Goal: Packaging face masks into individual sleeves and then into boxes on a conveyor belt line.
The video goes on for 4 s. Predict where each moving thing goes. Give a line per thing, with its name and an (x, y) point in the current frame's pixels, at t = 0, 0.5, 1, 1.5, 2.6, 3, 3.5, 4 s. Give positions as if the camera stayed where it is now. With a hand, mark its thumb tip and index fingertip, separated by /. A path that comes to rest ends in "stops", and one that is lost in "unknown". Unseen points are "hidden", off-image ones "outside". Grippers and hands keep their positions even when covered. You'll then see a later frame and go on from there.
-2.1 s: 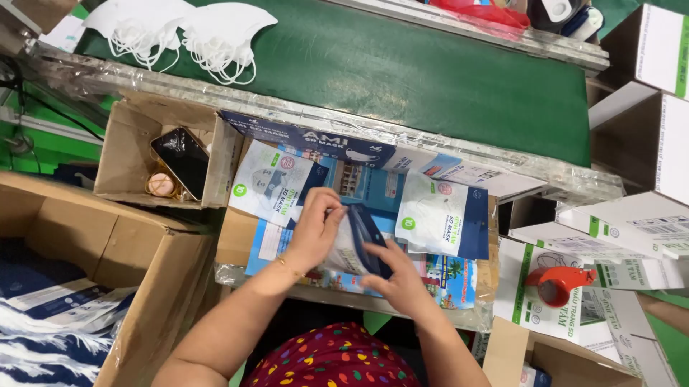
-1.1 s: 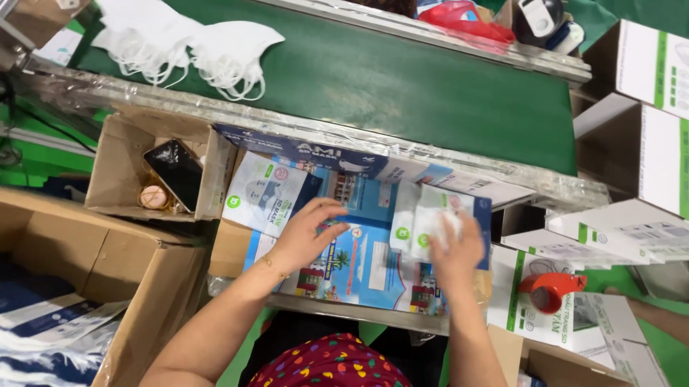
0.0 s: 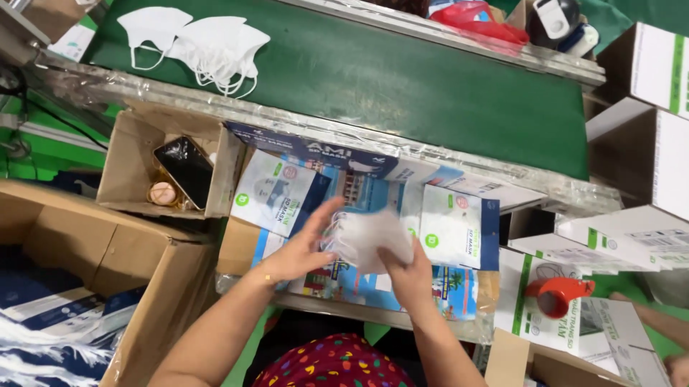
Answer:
pile of filled mask pouches: (448, 224) (448, 224) (448, 224) (448, 224) (448, 224) (449, 259) (474, 279) (524, 381)
white and navy mask pouch: (280, 196) (280, 196) (292, 200) (338, 222) (370, 297) (450, 250) (475, 272) hidden
stack of white masks: (368, 239) (364, 266) (382, 265) (373, 252) hidden hidden hidden hidden
left hand: (339, 261)/(345, 211) (356, 277)/(374, 239) (321, 217)/(319, 204) (344, 243)/(341, 240) (376, 276)/(375, 271) (398, 239)/(384, 201) (418, 283)/(406, 211) (426, 383)/(463, 321)
right hand: (381, 253)/(392, 231) (359, 281)/(360, 263) (380, 281)/(380, 267) (376, 255)/(379, 249) (383, 287)/(387, 270) (477, 255)/(476, 254) (462, 299)/(508, 264) (561, 370)/(558, 367)

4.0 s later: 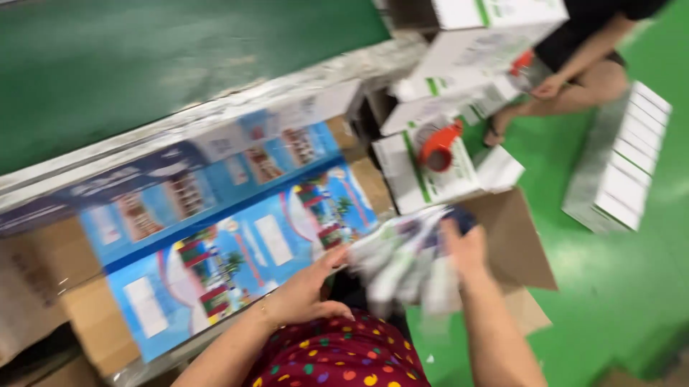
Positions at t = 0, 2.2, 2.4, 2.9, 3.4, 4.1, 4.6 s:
stack of empty mask pouches: hidden outside outside outside outside (158, 328) (157, 303)
left hand: (346, 317)/(344, 247) outside outside outside outside (155, 316)/(186, 294) (123, 308)/(159, 281)
right hand: (445, 222)/(444, 220) (302, 195)/(289, 182) (267, 196)/(255, 187) (264, 192)/(256, 183) (266, 200)/(256, 189) (203, 294)/(183, 288) (267, 313)/(267, 308)

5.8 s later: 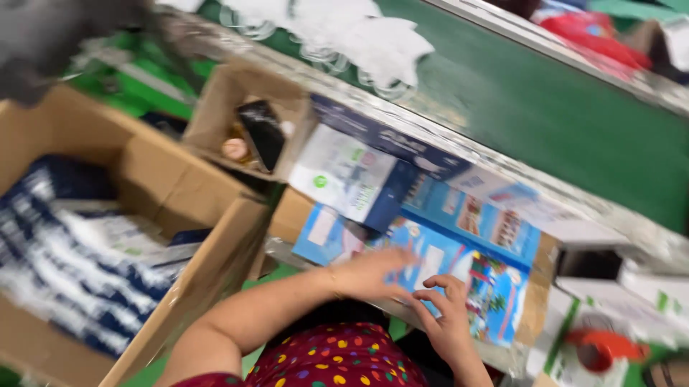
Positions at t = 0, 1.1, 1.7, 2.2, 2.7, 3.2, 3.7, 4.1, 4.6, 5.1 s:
stack of white masks: (385, 52) (425, 48) (432, 277) (445, 276) (447, 274) (425, 290) (457, 272) (402, 273) (399, 254) (420, 264)
single white mask: hidden hidden (424, 93) (416, 57) hidden hidden hidden hidden hidden hidden
white and navy mask pouch: hidden hidden hidden hidden hidden (336, 192) (343, 181) (339, 187) (367, 211) (379, 280)
left hand: (407, 295)/(420, 261) (397, 79)/(396, 65) (400, 280)/(432, 241) (422, 84)/(418, 80) (398, 244)/(411, 220) (400, 294)/(431, 256) (375, 196)/(379, 181) (376, 200)/(371, 196) (388, 248)/(385, 238) (407, 243)/(407, 227)
right hand: (413, 305)/(415, 299) (424, 268)/(429, 255) (411, 291)/(435, 267) (446, 284)/(448, 268) (440, 286)/(454, 267) (406, 299)/(436, 272) (453, 276)/(454, 267) (404, 286)/(406, 273) (397, 255)/(407, 245) (401, 280)/(400, 278)

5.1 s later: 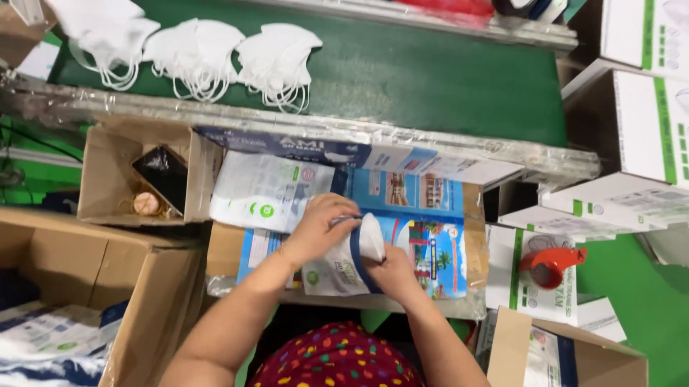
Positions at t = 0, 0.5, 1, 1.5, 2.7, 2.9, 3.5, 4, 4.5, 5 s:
stack of white masks: (277, 59) (277, 59) (277, 59) (269, 36) (380, 251) (383, 254) (382, 264) (375, 238) (392, 240) hidden
white and navy mask pouch: (339, 266) (347, 259) (346, 267) (412, 205) (423, 211) stops
white and navy mask pouch: hidden hidden hidden (288, 192) (288, 192) (288, 192) (311, 196) (341, 203) (366, 249) (368, 256)
left hand: (352, 222)/(349, 207) (351, 224)/(347, 220) (357, 238)/(355, 233) (269, 71)/(262, 43) (368, 268)/(390, 229) (365, 256)/(383, 230) (344, 224)/(341, 218) (364, 242)/(360, 228) (371, 232)/(367, 208) (370, 222)/(363, 218)
right hand: (363, 259)/(361, 257) (366, 263)/(366, 251) (373, 256)/(374, 257) (431, 235)/(453, 217) (370, 268)/(372, 247) (381, 265)/(376, 250) (396, 260)/(395, 253) (377, 247)/(385, 231) (380, 260)/(374, 251) (385, 260)/(384, 251)

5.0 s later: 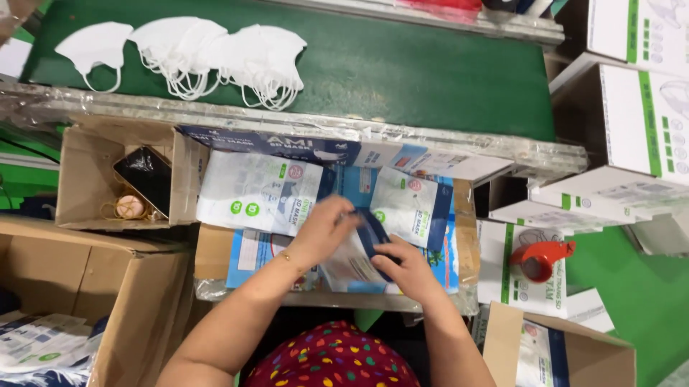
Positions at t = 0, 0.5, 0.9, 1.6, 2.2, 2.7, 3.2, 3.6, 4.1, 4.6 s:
stack of white masks: (262, 60) (262, 60) (260, 42) (359, 253) (364, 259) (365, 259) (361, 258) (366, 265) (356, 263) (376, 239)
white and navy mask pouch: (357, 254) (354, 257) (400, 208) stops
white and navy mask pouch: hidden hidden hidden (269, 194) (269, 194) (269, 194) (269, 194) (269, 194) (278, 184) (324, 206)
left hand: (358, 219)/(351, 215) (357, 219)/(356, 214) (265, 75)/(257, 40) (346, 277)/(352, 215) (343, 259)/(356, 235) (352, 268)/(363, 235) (352, 267)/(358, 217) (341, 272)/(365, 237) (319, 199)/(318, 194) (345, 245)/(338, 244)
right hand: (375, 257)/(374, 247) (392, 250)/(390, 246) (414, 234)/(445, 214) (359, 273)/(379, 235) (370, 276)/(393, 243) (361, 275)/(383, 243) (356, 274)/(376, 237) (366, 272)/(365, 253) (379, 278)/(363, 254) (372, 233)/(376, 227)

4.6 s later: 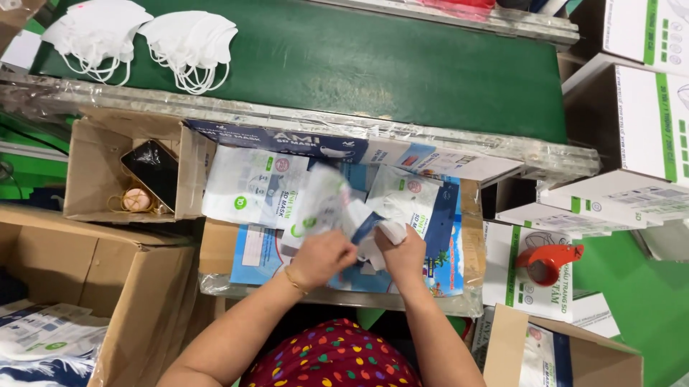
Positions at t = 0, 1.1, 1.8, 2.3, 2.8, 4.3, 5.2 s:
stack of white masks: (189, 43) (189, 43) (189, 43) (189, 43) (189, 43) (360, 262) (349, 259)
white and navy mask pouch: (328, 206) (351, 278) (430, 202) (425, 196) stops
white and navy mask pouch: hidden (324, 213) (324, 213) (337, 213) (279, 180) (269, 188) (285, 190)
left hand: (351, 245)/(344, 244) (369, 255)/(368, 248) (407, 226)/(390, 192) (314, 211)/(298, 177) (251, 145)/(233, 119) (330, 239)/(344, 212) (328, 205)/(320, 204)
right hand: (378, 232)/(382, 226) (377, 255)/(376, 254) (443, 219)/(480, 198) (353, 349)/(347, 314) outside/(337, 353) (375, 267)/(374, 259) (353, 254)/(355, 235)

